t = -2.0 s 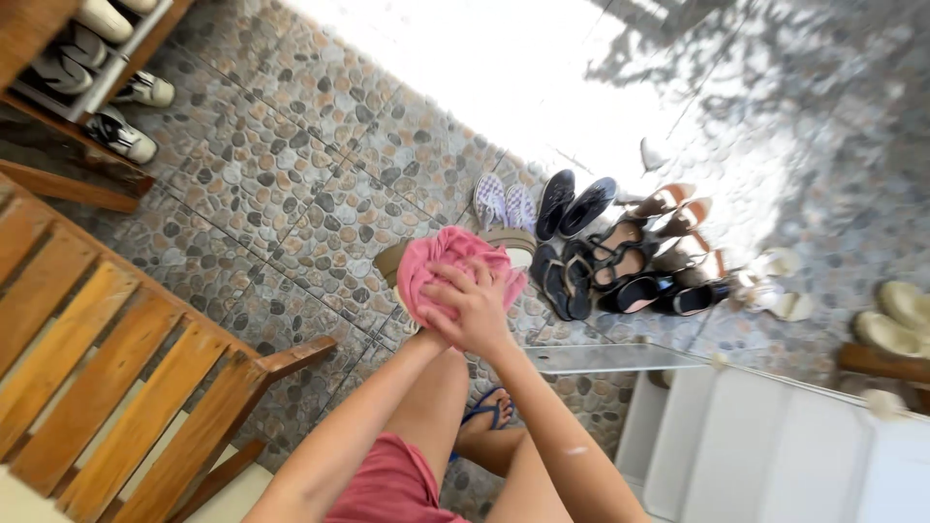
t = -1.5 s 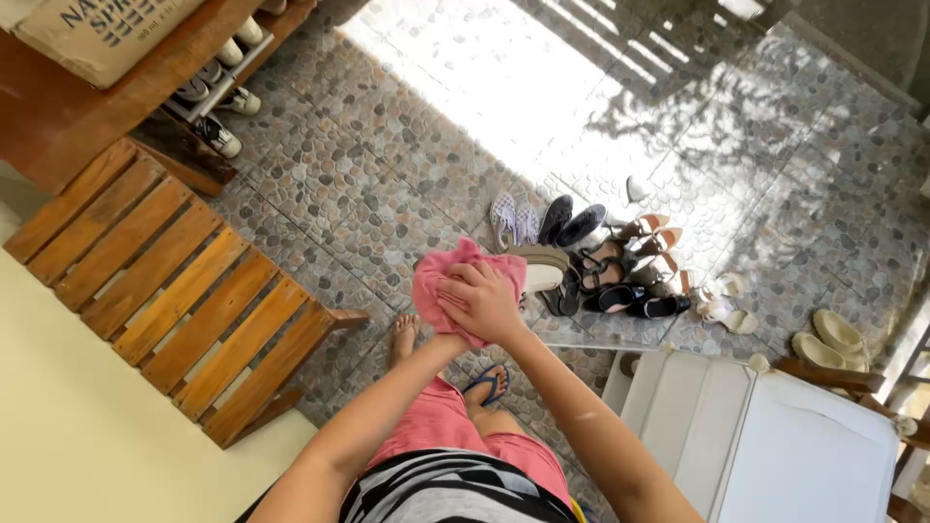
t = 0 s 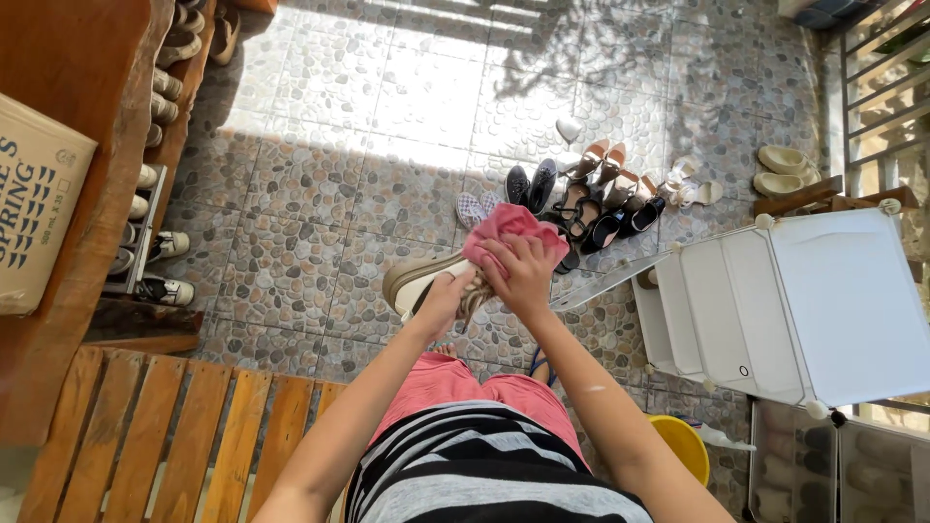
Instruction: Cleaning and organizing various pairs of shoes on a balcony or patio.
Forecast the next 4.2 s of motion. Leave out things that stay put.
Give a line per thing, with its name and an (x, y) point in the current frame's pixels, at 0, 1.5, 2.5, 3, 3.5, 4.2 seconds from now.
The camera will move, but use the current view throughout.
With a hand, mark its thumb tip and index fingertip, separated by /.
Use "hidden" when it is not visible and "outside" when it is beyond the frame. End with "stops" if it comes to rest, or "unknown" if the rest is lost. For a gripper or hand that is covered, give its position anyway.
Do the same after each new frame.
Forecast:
cream platform lace-up shoe: (439, 285) (529, 283) (510, 214) (469, 235) (512, 264) (495, 257)
pink cloth: (511, 238) (609, 258) (541, 294) (536, 302) (550, 324) (548, 279)
left hand: (471, 266)/(484, 275) (507, 249)/(523, 255) (469, 228)/(478, 220) (468, 250)/(489, 236) (471, 230)/(512, 255) (472, 243)/(514, 259)
right hand: (484, 257)/(486, 242) (580, 254)/(592, 239) (516, 290)/(529, 263) (528, 279)/(533, 272) (541, 301)/(541, 296) (512, 291)/(517, 267)

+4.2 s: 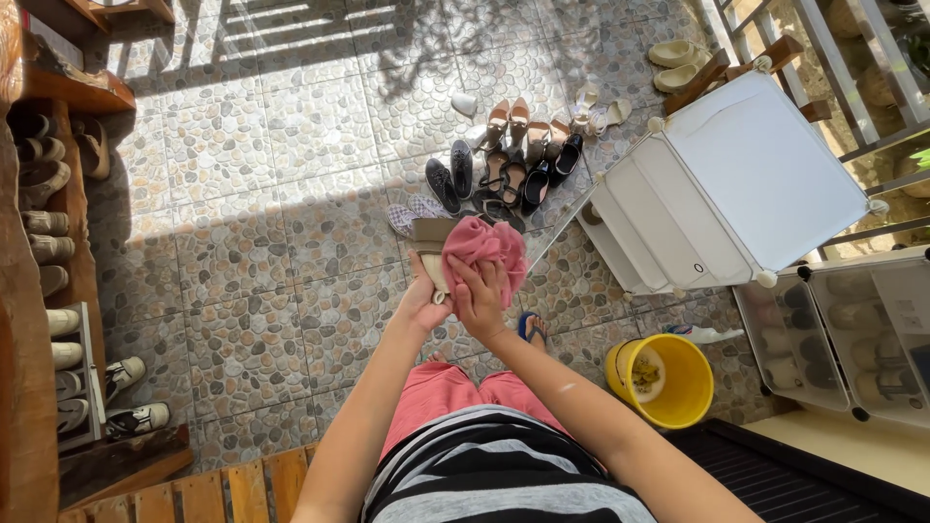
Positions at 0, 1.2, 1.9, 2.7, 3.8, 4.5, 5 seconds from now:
cream platform lace-up shoe: (436, 254) (471, 286) (429, 301) (412, 293) (476, 300) (458, 268) (441, 259)
pink cloth: (485, 256) (548, 268) (508, 253) (472, 280) (455, 254) (507, 228) (482, 238)
left hand: (409, 251)/(454, 249) (464, 309)/(461, 293) (435, 330)/(432, 331) (443, 331)/(435, 331) (463, 312)/(455, 318) (442, 312)/(442, 312) (449, 261)/(444, 244)
right hand: (457, 281)/(452, 257) (586, 246)/(553, 238) (465, 269)/(464, 266) (428, 274)/(427, 266) (441, 280)/(432, 280) (502, 200)/(505, 202) (471, 207)/(472, 206)

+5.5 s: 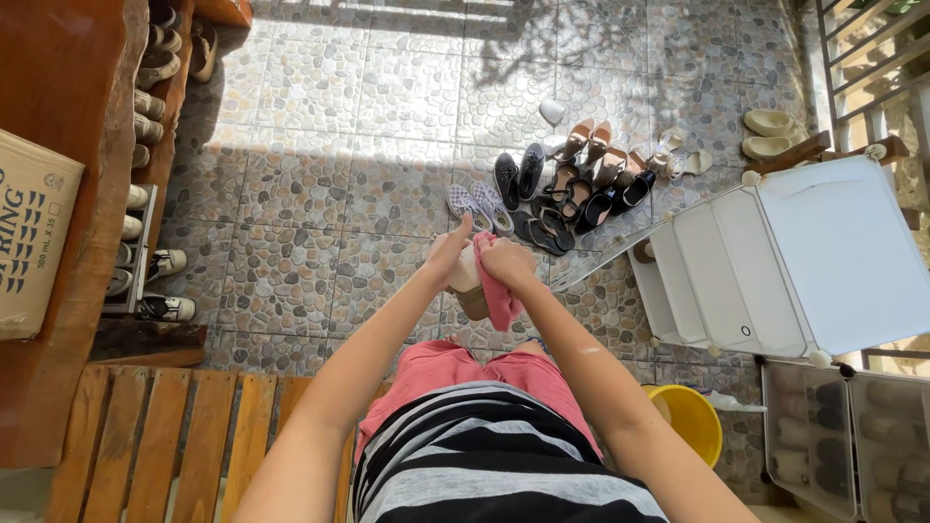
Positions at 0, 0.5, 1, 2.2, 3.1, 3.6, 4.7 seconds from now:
cream platform lace-up shoe: (468, 280) (464, 258) (472, 236) (558, 336) (626, 344) (620, 343) (637, 298)
pink cloth: (496, 282) (505, 258) (531, 298) (626, 398) (619, 311) (622, 314) (595, 311)
left hand: (466, 215)/(480, 245) (439, 214)/(477, 230) (422, 225)/(444, 219) (587, 324)/(565, 324) (622, 306)/(609, 295) (622, 306)/(607, 304) (588, 299)/(600, 303)
right hand: (477, 238)/(482, 246) (488, 295)/(492, 284) (536, 279)/(540, 271) (668, 399)/(655, 388) (620, 362)/(640, 332) (604, 339)/(618, 334) (629, 304)/(640, 299)

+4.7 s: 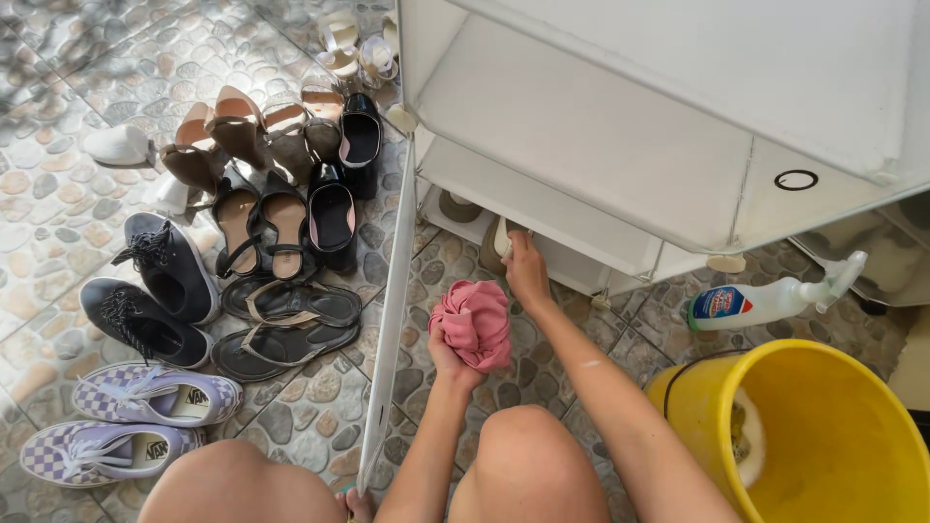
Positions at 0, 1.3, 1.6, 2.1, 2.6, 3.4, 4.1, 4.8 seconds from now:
pink cloth: (474, 323) (434, 321) (72, 360) (101, 441) (211, 354) (339, 393) (387, 388) (295, 410)
black flip-flop with tan straps: (283, 349) (283, 349) (283, 349) (283, 349) (283, 349) (309, 369) (354, 401) (318, 418)
left hand: (446, 317)/(470, 304) (443, 346)/(374, 280) outside (62, 419)/(55, 381) (196, 453)/(175, 382) (310, 385)/(303, 356) (377, 429)/(366, 423) (340, 444)/(327, 437)
right hand: (505, 259)/(509, 237) (443, 282)/(419, 255) (92, 299)/(82, 264) (106, 395)/(105, 377) (234, 259)/(188, 276) (366, 354)/(348, 335) (399, 365)/(406, 334) (285, 388)/(306, 363)

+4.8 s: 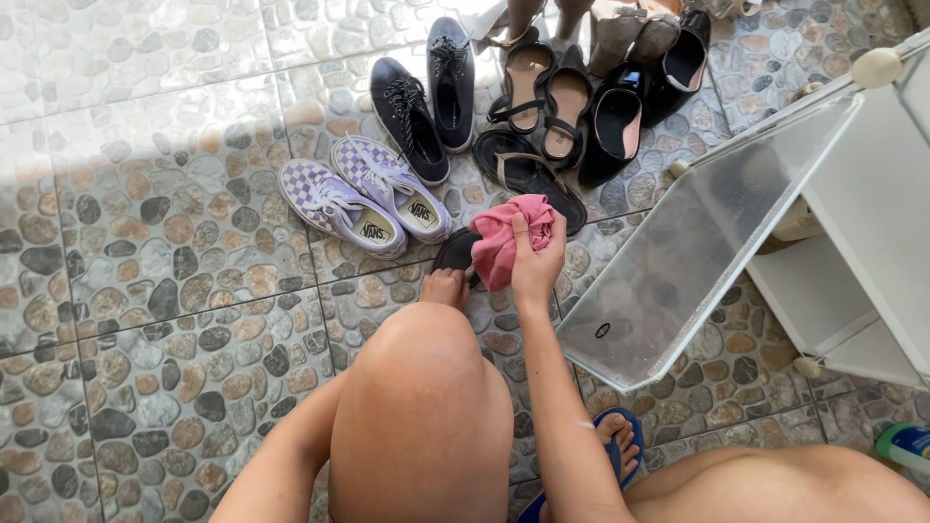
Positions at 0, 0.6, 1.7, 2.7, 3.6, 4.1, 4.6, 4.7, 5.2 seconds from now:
pink cloth: (510, 237) (479, 248) (498, 253) (499, 283) (525, 244) (501, 242) (496, 253) (486, 266) (511, 248)
black flip-flop with tan straps: (462, 256) (426, 262) (417, 276) (476, 255) (472, 269) (468, 265) (470, 262) (474, 260) (465, 267)
left hand: (468, 286)/(461, 275) (434, 305)/(431, 284) (404, 317)/(397, 290) (449, 314)/(438, 273) (468, 336)/(445, 275) (462, 319)/(449, 282) (469, 326)/(452, 277) (469, 324)/(453, 277) (467, 326)/(470, 284)
right hand: (520, 215)/(536, 207) (451, 243)/(469, 233) (456, 246)/(458, 243) (462, 296)/(474, 270) (515, 255)/(514, 224) (494, 224)/(502, 208) (491, 250)/(501, 233) (475, 266)/(483, 235) (513, 215)/(532, 191)

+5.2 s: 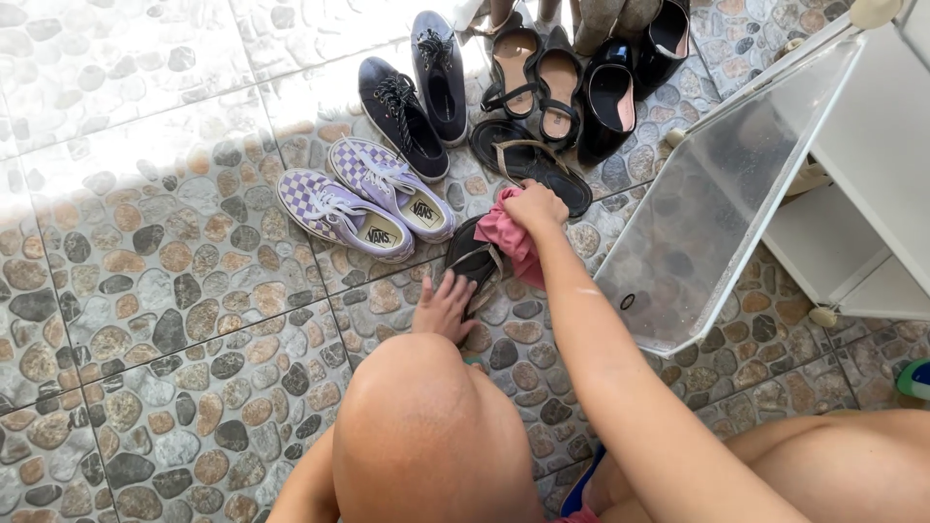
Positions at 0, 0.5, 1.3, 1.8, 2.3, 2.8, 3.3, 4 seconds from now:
pink cloth: (509, 235) (475, 290) (483, 264) (489, 267) (476, 246) (488, 251) (487, 296) (479, 322)
black flip-flop with tan straps: (471, 261) (400, 295) (395, 311) (395, 311) (395, 311) (395, 311) (395, 311) (413, 310)
black flip-flop with tan straps: (529, 166) (474, 235) (475, 253) (478, 260) (469, 270) (473, 302) (481, 263) (480, 262)
left hand: (475, 320)/(472, 277) (418, 319)/(404, 298) (465, 332)/(450, 280) (466, 320)/(448, 266) (475, 310)/(435, 257) (480, 323)/(433, 264) (466, 311)/(428, 271) (402, 297)/(395, 297)
right hand: (507, 202)/(523, 174) (489, 254)/(486, 262) (488, 259)/(481, 219) (482, 251)/(484, 230) (472, 249)/(464, 223) (466, 259)/(461, 231) (473, 318)/(462, 296) (471, 302)/(467, 295)

